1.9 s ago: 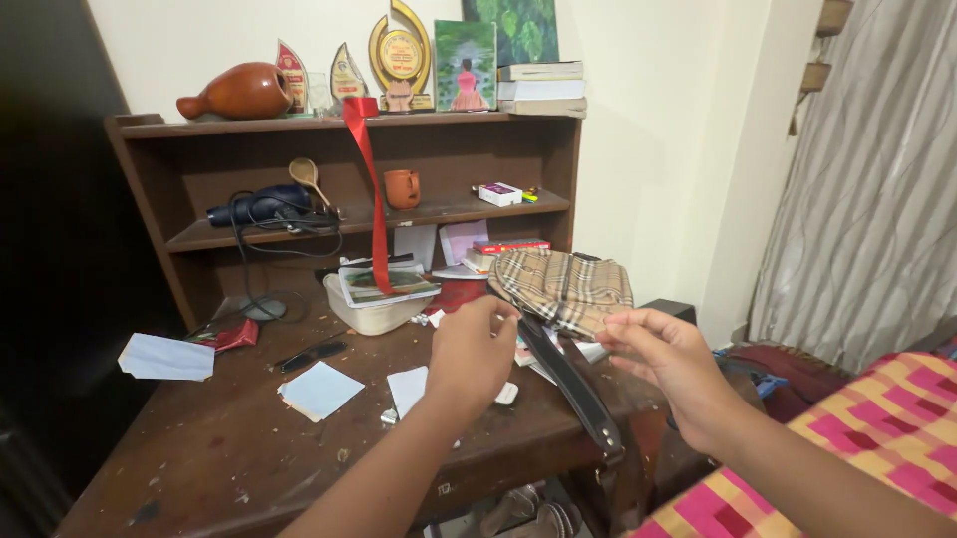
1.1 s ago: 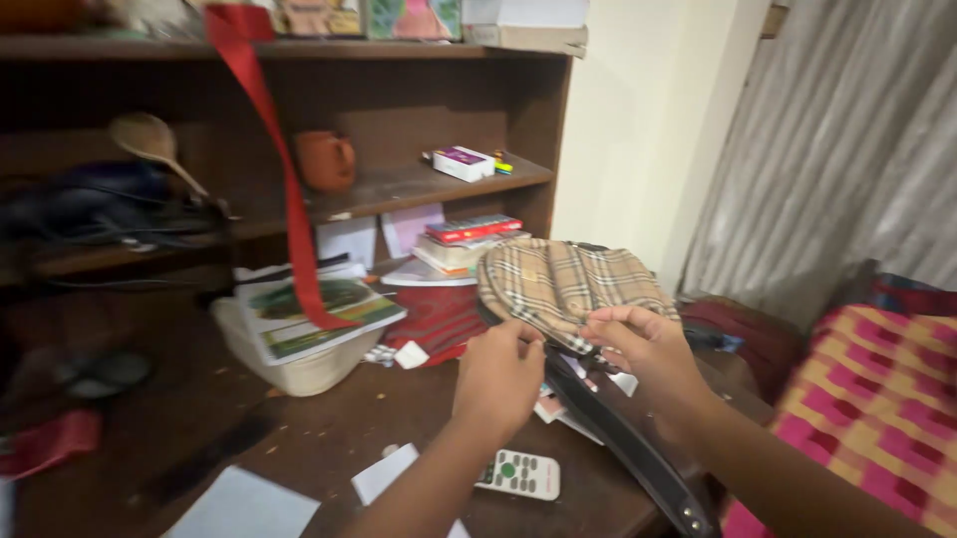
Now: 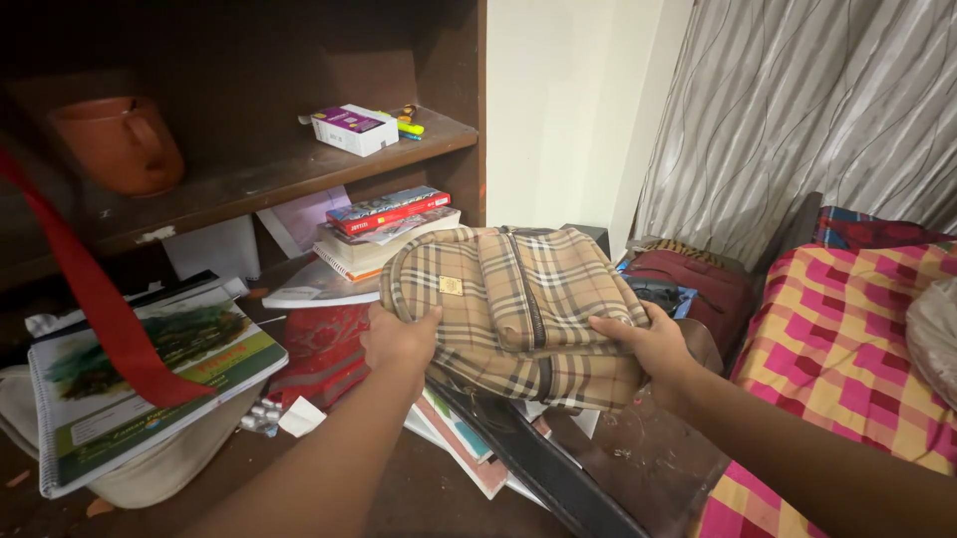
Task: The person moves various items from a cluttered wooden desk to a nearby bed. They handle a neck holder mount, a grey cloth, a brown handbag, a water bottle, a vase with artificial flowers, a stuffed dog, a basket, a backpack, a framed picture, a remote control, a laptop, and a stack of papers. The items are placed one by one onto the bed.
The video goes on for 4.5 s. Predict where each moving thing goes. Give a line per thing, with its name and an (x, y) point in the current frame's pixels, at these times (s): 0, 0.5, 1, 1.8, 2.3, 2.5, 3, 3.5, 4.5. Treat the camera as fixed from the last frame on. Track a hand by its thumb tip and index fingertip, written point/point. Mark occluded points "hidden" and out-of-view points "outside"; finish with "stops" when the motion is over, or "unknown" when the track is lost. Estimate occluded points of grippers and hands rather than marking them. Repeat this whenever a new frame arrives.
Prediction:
beige plaid backpack: (516, 314) (629, 293) (857, 325) outside outside outside (954, 492) (864, 511) (911, 502)
left hand: (441, 315)/(381, 305) (549, 253)/(497, 224) (834, 252)/(722, 183) outside outside outside outside/(929, 472) outside outside/(935, 424)
right hand: (597, 321)/(613, 305) (756, 336)/(761, 314) outside outside outside outside outside outside outside

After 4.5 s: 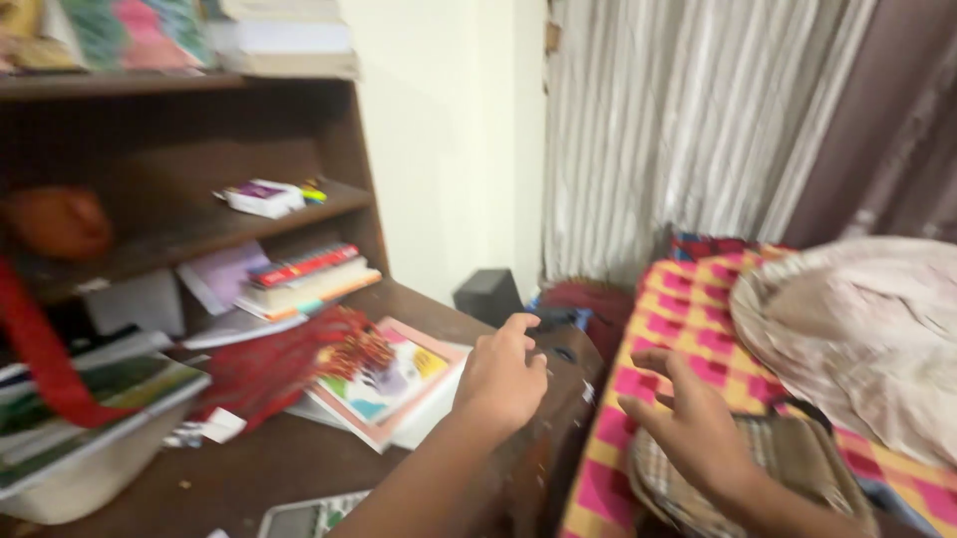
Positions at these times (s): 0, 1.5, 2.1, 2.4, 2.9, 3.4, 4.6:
pink-framed leaf picture: (383, 380) (383, 380) (383, 380) (384, 385) (389, 395) (448, 389) outside
left hand: (536, 358)/(529, 324) (289, 366)/(288, 344) (323, 391)/(273, 388) (326, 383)/(278, 396) (310, 390)/(268, 380) (345, 386)/(348, 384) outside
right hand: (626, 399)/(639, 357) (373, 362)/(391, 340) (367, 373)/(404, 332) (365, 373)/(400, 340) (404, 373)/(415, 376) (464, 370)/(463, 369) unknown

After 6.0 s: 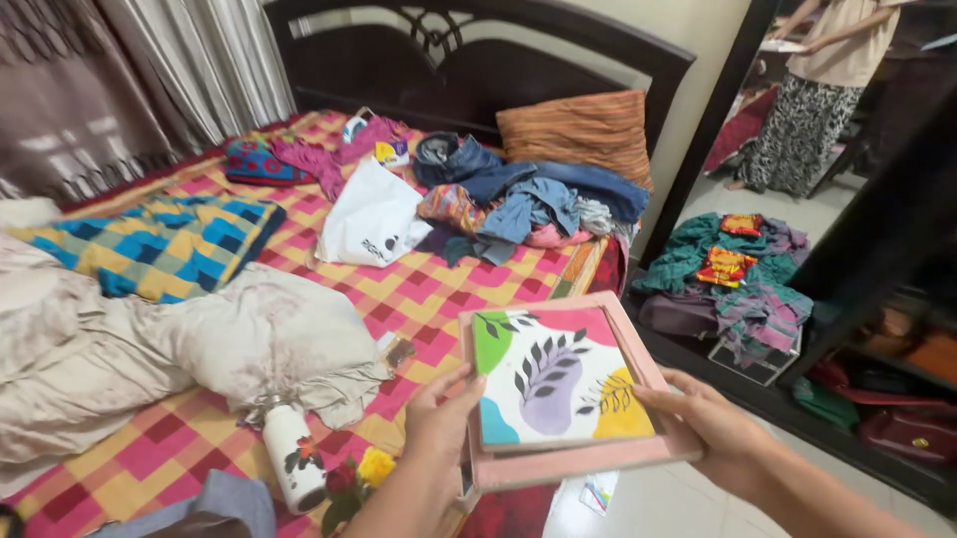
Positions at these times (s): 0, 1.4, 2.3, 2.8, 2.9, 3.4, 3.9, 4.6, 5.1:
pink-framed leaf picture: (565, 383) (482, 338) (495, 345) stops
left hand: (481, 379)/(472, 364) (445, 340)/(436, 353) (502, 336)/(482, 329) (502, 339)/(486, 320) (492, 378)/(461, 349) unknown
right hand: (639, 388)/(631, 376) (516, 321)/(510, 323) (553, 325)/(548, 312) (541, 297)/(523, 273) (524, 317)/(500, 283) outside unknown

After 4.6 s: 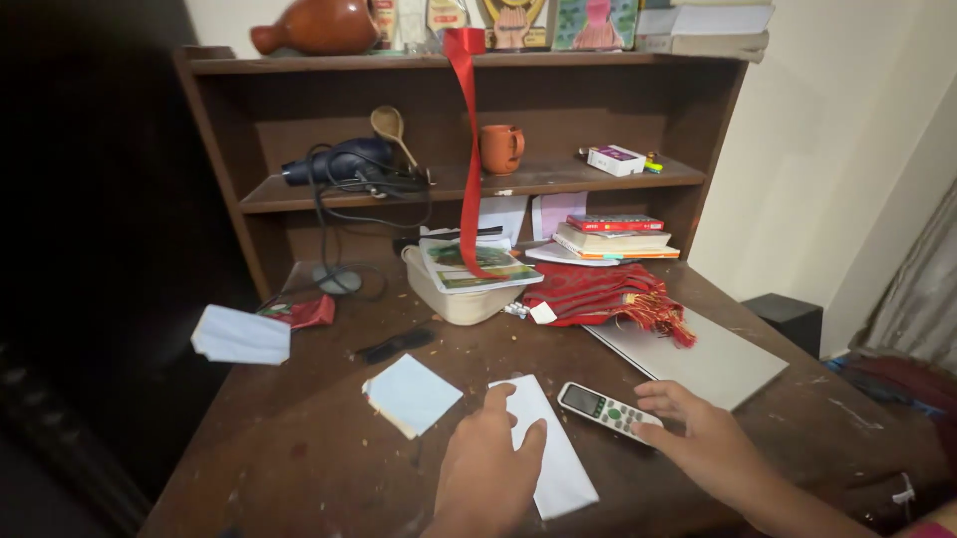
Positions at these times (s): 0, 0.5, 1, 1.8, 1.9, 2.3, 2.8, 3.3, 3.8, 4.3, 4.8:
white remote control: (610, 414) (599, 421) (596, 446) (556, 407) (552, 395) (555, 365) (801, 535) outside outside outside outside
left hand: (538, 428)/(505, 388) (517, 357)/(502, 337) (514, 344)/(503, 330) (507, 367)/(501, 364) (520, 368)/(504, 369) (556, 356)/(565, 368) outside outside outside outside outside
right hand: (633, 425)/(639, 395) (610, 436)/(616, 390) (598, 461)/(605, 430) (537, 417)/(565, 414) (531, 396)/(554, 407) (549, 375)/(556, 361) outside outside outside outside outside

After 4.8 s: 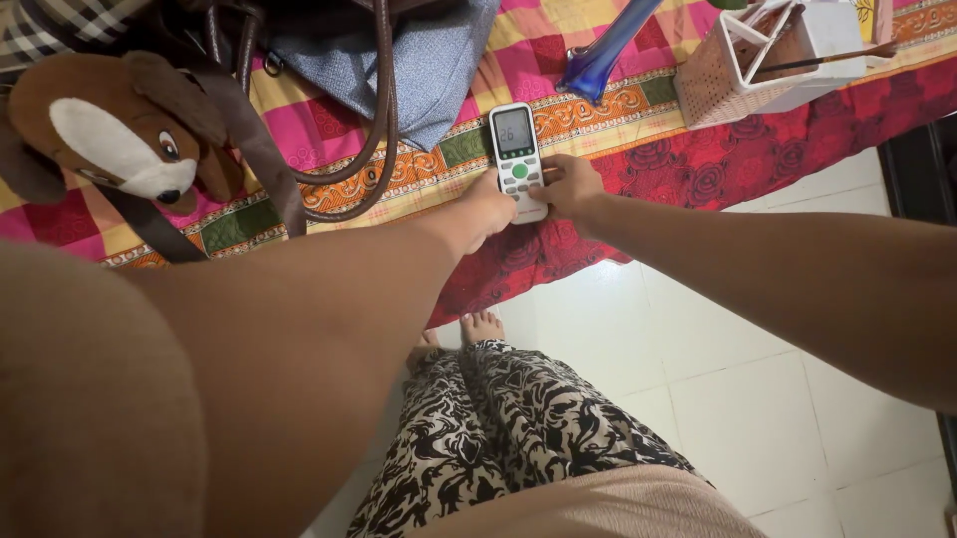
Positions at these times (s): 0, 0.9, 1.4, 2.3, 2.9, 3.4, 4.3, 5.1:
white remote control: (519, 164) (495, 173) stops
left hand: (515, 210)/(516, 178) outside unknown
right hand: (533, 192)/(538, 168) (157, 54)/outside unknown

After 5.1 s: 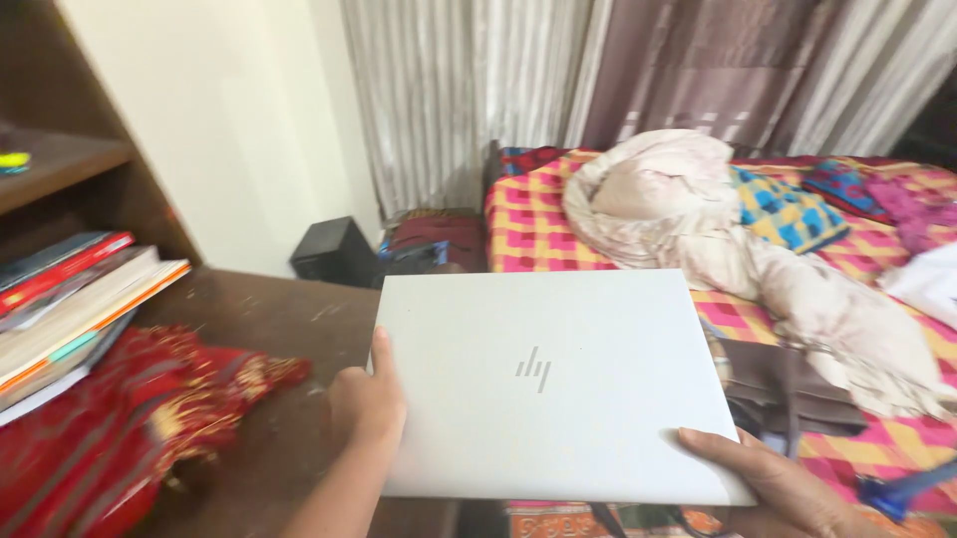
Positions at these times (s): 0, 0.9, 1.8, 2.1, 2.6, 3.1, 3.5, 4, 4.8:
silver HP laptop: (546, 381) outside outside outside outside (936, 329) (891, 328) (875, 338) (894, 348)
left hand: (380, 334)/(371, 386) (872, 322)/(793, 375) (943, 310)/(890, 352) (952, 294)/(907, 324) (930, 298)/(894, 325) (877, 337)/(819, 317) (891, 343)/(848, 320) (892, 347)/(854, 328) (946, 346)/(922, 341)
right hand: (684, 434)/(666, 429) outside outside outside outside outside (940, 354)/(925, 363) (946, 381)/(930, 384) outside

